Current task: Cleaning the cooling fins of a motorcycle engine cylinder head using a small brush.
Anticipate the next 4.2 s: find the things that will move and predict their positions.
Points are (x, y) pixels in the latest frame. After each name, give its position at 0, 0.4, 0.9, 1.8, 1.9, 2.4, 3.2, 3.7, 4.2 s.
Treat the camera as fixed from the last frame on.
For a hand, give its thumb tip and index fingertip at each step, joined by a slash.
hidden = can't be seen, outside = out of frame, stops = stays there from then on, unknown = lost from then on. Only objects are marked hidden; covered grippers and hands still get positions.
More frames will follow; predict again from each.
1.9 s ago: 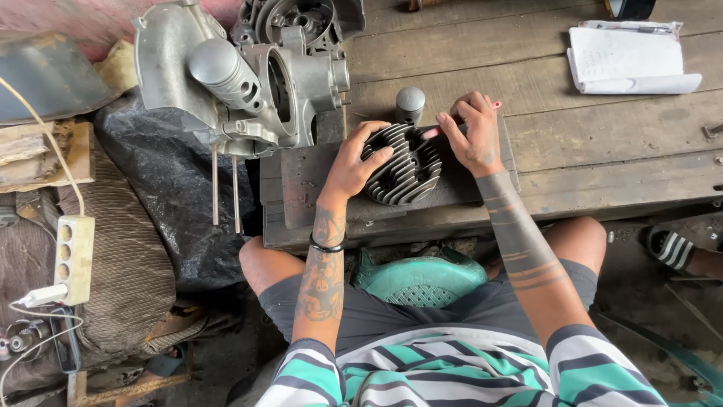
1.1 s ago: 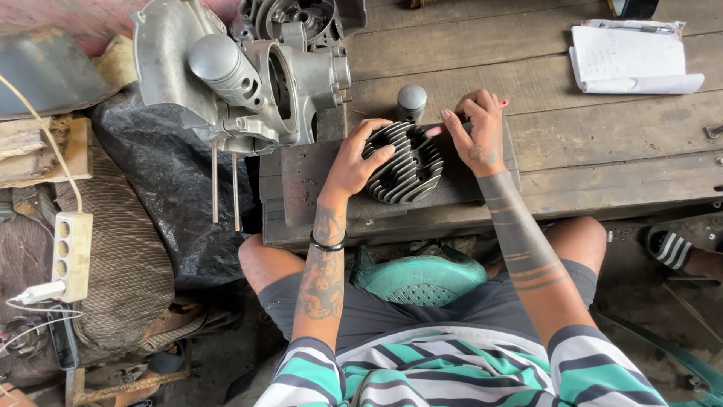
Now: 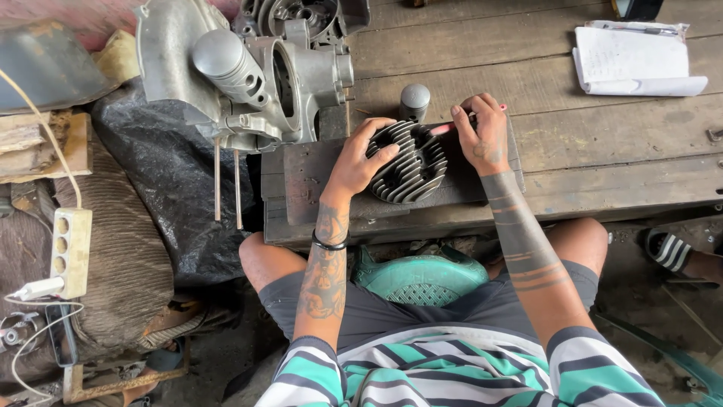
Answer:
right hand: (454, 108)/(461, 117) (448, 112)/(458, 121) (452, 107)/(463, 118) (453, 108)/(469, 120) (459, 108)/(473, 119) (452, 105)/(468, 119) (458, 101)/(472, 119) stops

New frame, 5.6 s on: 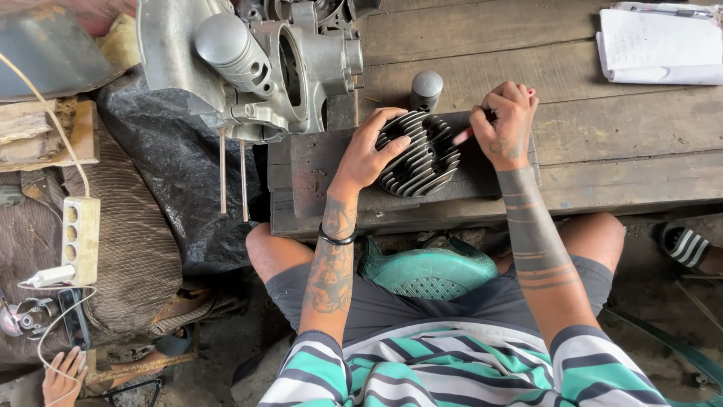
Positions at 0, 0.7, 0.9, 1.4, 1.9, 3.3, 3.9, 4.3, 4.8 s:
right hand: (476, 112)/(486, 117) (469, 106)/(483, 118) (472, 101)/(486, 117) (482, 94)/(495, 113) (474, 96)/(490, 118) (473, 97)/(490, 118) (483, 88)/(495, 111) (485, 90)/(497, 112) (469, 100)/(489, 117)

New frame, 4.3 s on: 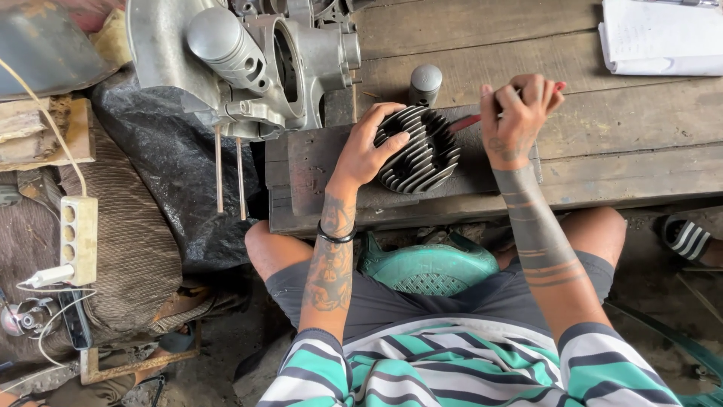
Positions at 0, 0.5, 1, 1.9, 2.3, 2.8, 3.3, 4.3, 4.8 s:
small red brush with pink tip, bunched with a thin dark tool: (507, 106) (499, 111) (490, 115) (498, 110) (497, 112) (506, 112) (488, 114) (508, 104) (492, 113)
right hand: (485, 84)/(498, 107) (469, 94)/(490, 112) (456, 101)/(479, 117) (470, 90)/(487, 110) (467, 95)/(486, 113) (480, 90)/(500, 118) (455, 107)/(479, 118) (496, 77)/(506, 106) (466, 95)/(486, 112)

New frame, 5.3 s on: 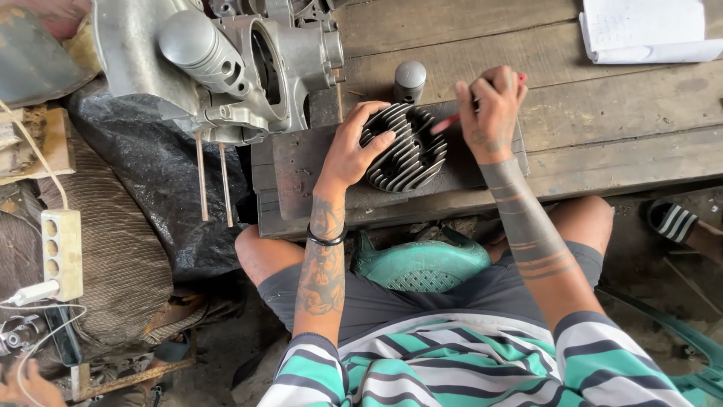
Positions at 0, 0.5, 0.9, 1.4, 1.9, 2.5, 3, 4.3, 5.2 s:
small red brush with pink tip, bunched with a thin dark tool: (480, 103) (496, 99) (488, 102) (480, 106) (481, 104) (493, 103) (478, 109) (476, 100) (479, 103)
right hand: (457, 82)/(474, 104) (474, 74)/(486, 94) (460, 81)/(477, 107) (450, 89)/(464, 108) (447, 92)/(465, 112) (468, 83)/(478, 107) (457, 84)/(467, 114) (459, 79)/(465, 110) (465, 88)/(472, 112)

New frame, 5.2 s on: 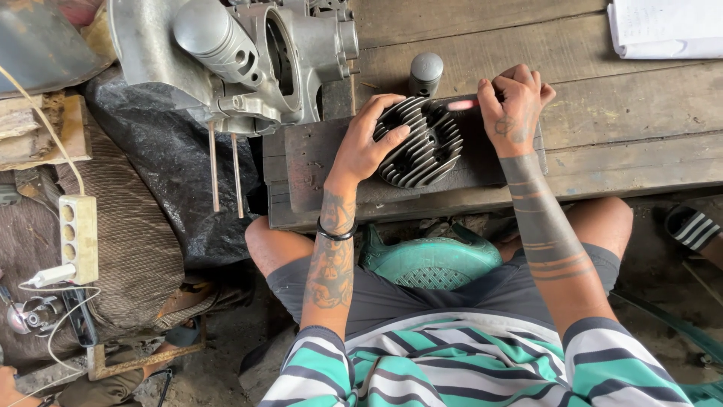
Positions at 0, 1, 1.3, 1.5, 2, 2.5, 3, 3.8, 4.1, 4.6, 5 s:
small red brush with pink tip, bunched with a thin dark tool: (497, 98) (498, 98) (497, 99) (497, 98) (497, 94) (487, 90) (482, 98) (496, 98) (489, 98) (483, 99) (479, 100)
right hand: (484, 83)/(490, 108) (485, 85)/(495, 109) (480, 82)/(491, 108) (482, 75)/(489, 102) (477, 67)/(492, 97) (470, 69)/(479, 92) (464, 76)/(473, 102) (485, 81)/(494, 99) (471, 73)/(486, 101) (464, 78)/(478, 107) (465, 83)/(468, 112)

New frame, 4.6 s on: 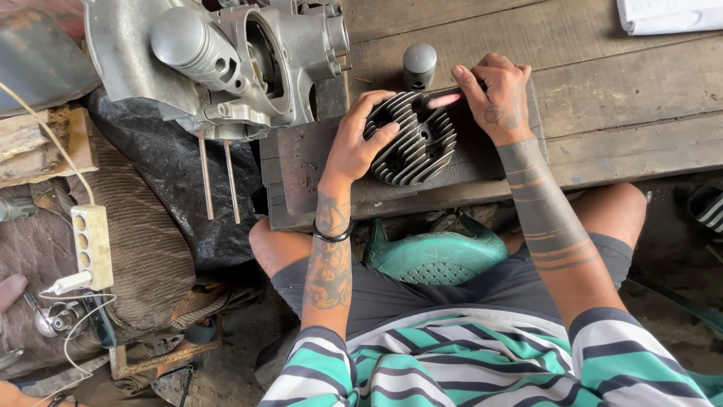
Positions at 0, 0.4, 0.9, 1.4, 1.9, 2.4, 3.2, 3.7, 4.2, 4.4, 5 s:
small red brush with pink tip, bunched with a thin dark tool: (477, 89) (472, 91) (475, 86) (468, 91) (472, 94) (477, 93) (476, 87) (486, 84) (475, 88) (477, 86) (500, 70)
right hand: (456, 69)/(472, 98) (455, 75)/(462, 103) (453, 80)/(469, 104) (447, 86)/(466, 101) (448, 91)/(469, 105) (453, 82)/(478, 106) (456, 79)/(472, 89) (474, 74)/(481, 89) (454, 78)/(468, 89) (457, 75)/(473, 88) (480, 58)/(496, 76)

